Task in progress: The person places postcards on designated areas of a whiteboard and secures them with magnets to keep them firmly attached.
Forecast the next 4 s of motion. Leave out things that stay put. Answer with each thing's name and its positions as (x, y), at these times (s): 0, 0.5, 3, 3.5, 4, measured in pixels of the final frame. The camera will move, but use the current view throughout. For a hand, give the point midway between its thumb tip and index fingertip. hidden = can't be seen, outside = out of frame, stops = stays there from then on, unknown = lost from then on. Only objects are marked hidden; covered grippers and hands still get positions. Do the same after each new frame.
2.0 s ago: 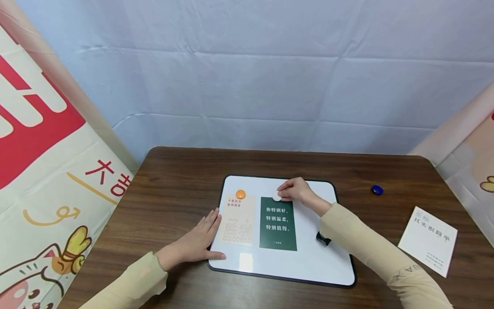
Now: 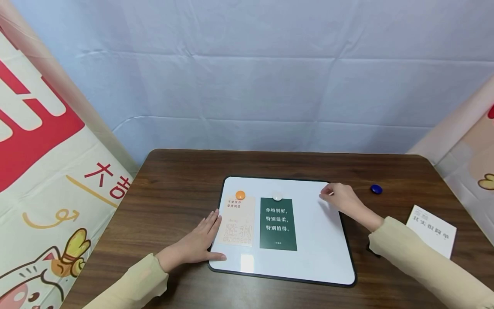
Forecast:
right hand: (326, 195) (345, 196) unknown

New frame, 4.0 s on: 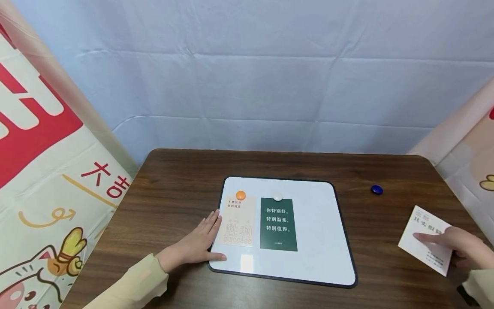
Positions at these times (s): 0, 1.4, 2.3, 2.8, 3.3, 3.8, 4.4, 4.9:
white postcard with black text: (428, 239) (428, 240) (421, 234) (417, 231) (407, 224) (396, 220) (383, 216) (368, 214)

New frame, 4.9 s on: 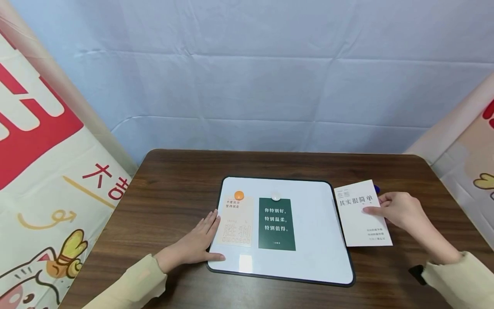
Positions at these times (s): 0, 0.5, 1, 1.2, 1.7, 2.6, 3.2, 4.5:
white postcard with black text: (361, 214) (346, 214) (332, 218) (327, 220) (321, 225) stops
right hand: (376, 210) (361, 209) (346, 213) (341, 216) (335, 221) (336, 221) (337, 222) (356, 203)

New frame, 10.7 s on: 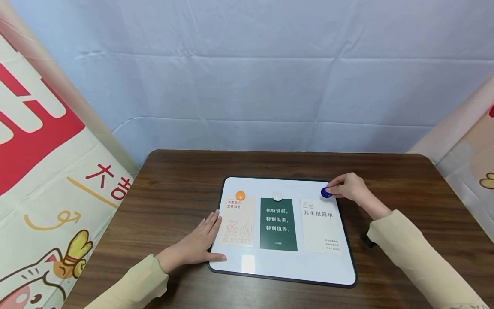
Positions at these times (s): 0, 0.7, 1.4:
blue round magnet: (326, 192) (319, 196) (317, 199)
right hand: (332, 189) (325, 193) (323, 195)

